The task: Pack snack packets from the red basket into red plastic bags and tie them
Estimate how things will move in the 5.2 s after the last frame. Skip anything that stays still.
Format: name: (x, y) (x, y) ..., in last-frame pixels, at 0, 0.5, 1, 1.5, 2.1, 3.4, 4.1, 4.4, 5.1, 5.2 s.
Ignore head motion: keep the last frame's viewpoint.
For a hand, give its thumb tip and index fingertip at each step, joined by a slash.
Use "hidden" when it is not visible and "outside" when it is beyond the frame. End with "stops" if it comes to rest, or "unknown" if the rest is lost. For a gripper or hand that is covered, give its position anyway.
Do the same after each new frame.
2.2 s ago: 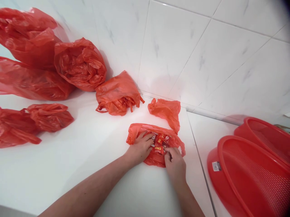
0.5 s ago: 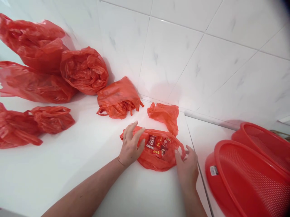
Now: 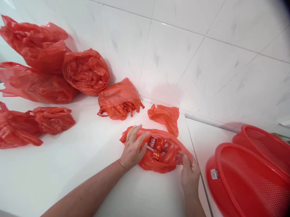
red plastic bag: (159, 150) (164, 152) (163, 152) (170, 149) (158, 153) (157, 159) (158, 163) (156, 165) (155, 174) (154, 178)
left hand: (143, 143)/(147, 135) (143, 143)/(149, 136) (131, 132)/(122, 118) (141, 116)/(142, 118) (124, 142)/(117, 107) (146, 144)/(154, 146) (147, 146)/(149, 141) (147, 144)/(149, 142) (162, 159)/(163, 157) (161, 161)/(161, 156)
right hand: (185, 155)/(180, 152) (207, 143)/(196, 140) (200, 170)/(199, 156) (206, 148)/(196, 141) (195, 175)/(199, 152) (175, 161)/(168, 149) (182, 158)/(177, 161) (177, 157)/(171, 155) (160, 164)/(157, 164) (161, 162)/(158, 163)

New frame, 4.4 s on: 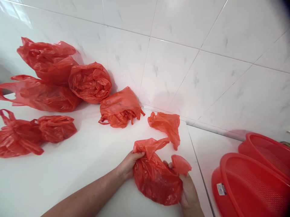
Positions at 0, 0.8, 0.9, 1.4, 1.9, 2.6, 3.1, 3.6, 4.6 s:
red plastic bag: (156, 177) (154, 188) (154, 192) (155, 193) (153, 191) (150, 195) (152, 197) (153, 197) (163, 178)
left hand: (147, 153)/(149, 152) (162, 170)/(163, 169) (162, 172)/(161, 167) (158, 178)/(162, 171) (152, 164)/(152, 165) (153, 172)/(148, 170) (155, 177)/(151, 177) (153, 178)/(151, 178) (147, 167)/(149, 174)
right hand: (178, 169)/(172, 166) (160, 176)/(157, 176) (161, 174)/(159, 175) (162, 167)/(161, 174) (169, 172)/(161, 171) (158, 171)/(157, 167) (161, 174)/(157, 171) (162, 174)/(159, 167) (185, 165)/(184, 161)

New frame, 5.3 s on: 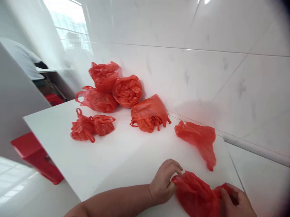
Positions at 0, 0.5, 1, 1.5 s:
red plastic bag: (198, 196) (185, 195) (112, 135) (102, 137)
left hand: (179, 181)/(183, 178) (181, 196)/(187, 188) (108, 142)/(114, 128) (147, 165)/(149, 150)

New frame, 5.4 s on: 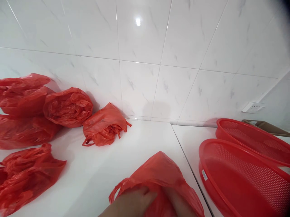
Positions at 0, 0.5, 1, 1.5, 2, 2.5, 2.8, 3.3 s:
red plastic bag: (159, 184) (150, 178) (152, 182) (151, 181) (157, 185) (156, 186) (156, 184) (153, 179)
left hand: (144, 212)/(153, 204) (138, 169)/(140, 163) unknown

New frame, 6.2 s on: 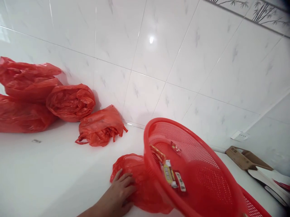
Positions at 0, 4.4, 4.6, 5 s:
red plastic bag: (138, 184) (140, 174) stops
bunch of assorted snack packets: (171, 175) (193, 187) (159, 173) (135, 173)
left hand: (130, 201)/(139, 194) (121, 168)/(122, 155) (121, 169)/(122, 156) (121, 170)/(124, 157)

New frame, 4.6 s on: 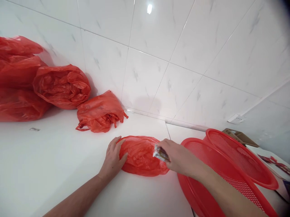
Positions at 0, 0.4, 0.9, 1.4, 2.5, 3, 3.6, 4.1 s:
red perforated plastic basket: (220, 184) (220, 184) (220, 184) (220, 184) (227, 197) (230, 202) (219, 176) (219, 176)
bunch of assorted snack packets: (161, 154) (138, 154) stops
red patterned snack packets: hidden (193, 169) (193, 164) (194, 161) (145, 145) stops
right hand: (170, 159)/(160, 152) (178, 144)/(175, 137) unknown

